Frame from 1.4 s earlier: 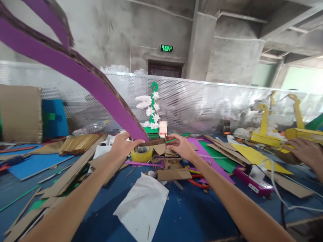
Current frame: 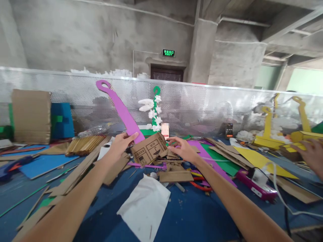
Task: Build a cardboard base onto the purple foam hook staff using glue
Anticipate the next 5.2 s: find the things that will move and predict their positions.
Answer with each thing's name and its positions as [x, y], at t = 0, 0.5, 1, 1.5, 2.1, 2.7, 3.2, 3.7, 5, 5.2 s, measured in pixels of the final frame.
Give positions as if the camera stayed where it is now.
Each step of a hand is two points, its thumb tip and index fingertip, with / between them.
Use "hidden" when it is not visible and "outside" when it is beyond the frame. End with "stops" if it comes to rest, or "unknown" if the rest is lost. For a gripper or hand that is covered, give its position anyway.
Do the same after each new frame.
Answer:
purple hook staff with cardboard base: [125, 118] [109, 123] [101, 125] [104, 135] [108, 135] stops
narrow creased cardboard piece: [176, 176] [174, 177] [173, 151] [168, 142] [170, 141] stops
left hand: [139, 135]/[138, 137] [136, 133]/[134, 133] [144, 137]/[142, 137] [156, 145]/[153, 145] stops
right hand: [169, 147]/[167, 141] [173, 186]/[171, 175] [172, 146]/[178, 143] [171, 139]/[178, 140] [173, 139]/[180, 139] [173, 139]/[179, 139] [172, 139]/[179, 139] [173, 139]/[179, 138] [173, 139]/[179, 138] [174, 138]/[179, 136]

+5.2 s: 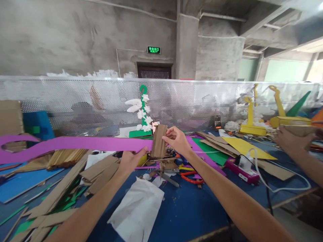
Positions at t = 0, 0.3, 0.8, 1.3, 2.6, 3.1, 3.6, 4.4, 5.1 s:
purple hook staff with cardboard base: [92, 143] [93, 144] [92, 143] [93, 143] [104, 143] [113, 143] stops
left hand: [147, 148]/[146, 147] [147, 148]/[146, 148] [147, 147]/[146, 147] [147, 148]/[146, 146] [142, 147]/[139, 150] stops
right hand: [163, 137]/[168, 134] [165, 136]/[166, 126] [164, 138]/[166, 126] [164, 138]/[166, 126] [166, 136]/[169, 125] [163, 137]/[166, 126] stops

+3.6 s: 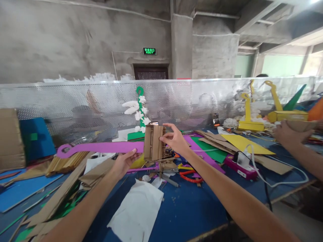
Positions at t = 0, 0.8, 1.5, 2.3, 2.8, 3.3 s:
purple hook staff with cardboard base: [111, 147] [113, 147] [112, 147] [112, 147] [85, 161] [88, 149]
narrow creased cardboard piece: [157, 143] [157, 143] [157, 143] [157, 143] [170, 135] [169, 138]
left hand: [137, 150]/[136, 151] [138, 150]/[135, 151] [138, 151]/[136, 151] [138, 150]/[137, 151] [133, 156]/[132, 149] [124, 155]/[127, 150]
right hand: [160, 138]/[163, 126] [160, 139]/[162, 127] [160, 139]/[163, 127] [160, 139]/[163, 127] [170, 129]/[173, 124] [167, 131]/[170, 130]

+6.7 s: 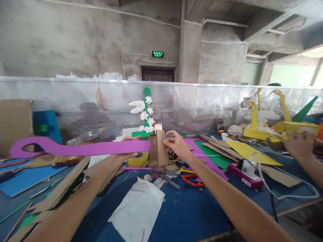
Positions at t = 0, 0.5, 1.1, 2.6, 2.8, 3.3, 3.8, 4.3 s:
purple hook staff with cardboard base: [98, 149] [105, 148] [105, 148] [104, 148] [103, 148] [103, 148] [99, 140] [109, 146]
narrow creased cardboard piece: [161, 148] [163, 149] [163, 150] [163, 149] [163, 149] [163, 149] [169, 140] [171, 143]
left hand: [139, 153]/[137, 140] [136, 153]/[135, 140] [136, 153]/[134, 140] [136, 153]/[134, 140] [136, 153]/[134, 140] [136, 153]/[135, 140] [126, 141]/[124, 137] [135, 145]/[134, 143]
right hand: [163, 141]/[167, 137] [162, 143]/[167, 140] [163, 143]/[167, 140] [163, 143]/[167, 139] [163, 142]/[167, 139] [163, 142]/[167, 139] [170, 135]/[173, 133] [169, 136]/[172, 135]

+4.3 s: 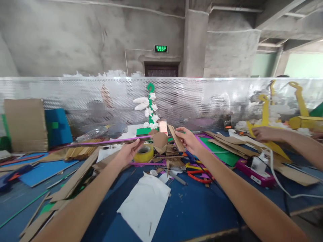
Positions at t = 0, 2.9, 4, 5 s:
purple hook staff with cardboard base: [116, 141] [124, 147] stops
narrow creased cardboard piece: [176, 138] [173, 145] [160, 152] [161, 157]
right hand: [174, 132]/[177, 131] [170, 138]/[172, 135] [162, 147]/[160, 132] [159, 150]/[157, 135]

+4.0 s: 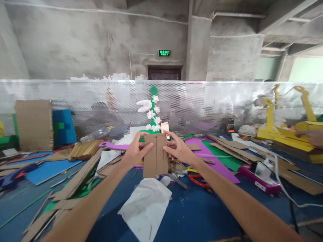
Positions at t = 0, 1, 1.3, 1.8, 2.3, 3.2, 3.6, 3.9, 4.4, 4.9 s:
narrow creased cardboard piece: [162, 155] [163, 160] [164, 160] [166, 154] [162, 155] [163, 156] [164, 158] [165, 157] [173, 145] [171, 147]
left hand: [153, 143]/[149, 136] [153, 142]/[151, 140] [153, 142]/[150, 140] [150, 140]/[147, 139] [152, 142]/[149, 141] [153, 143]/[153, 139] [155, 144]/[156, 140] [154, 142]/[156, 138] [149, 139]/[152, 134] [149, 140]/[152, 135]
right hand: [163, 149]/[162, 135] [161, 152]/[159, 137] [161, 150]/[155, 142] [163, 154]/[161, 136] [160, 155]/[161, 137] [161, 159]/[159, 139] [162, 154]/[160, 141] [160, 152]/[163, 138] [170, 138]/[171, 129] [167, 143]/[167, 138]

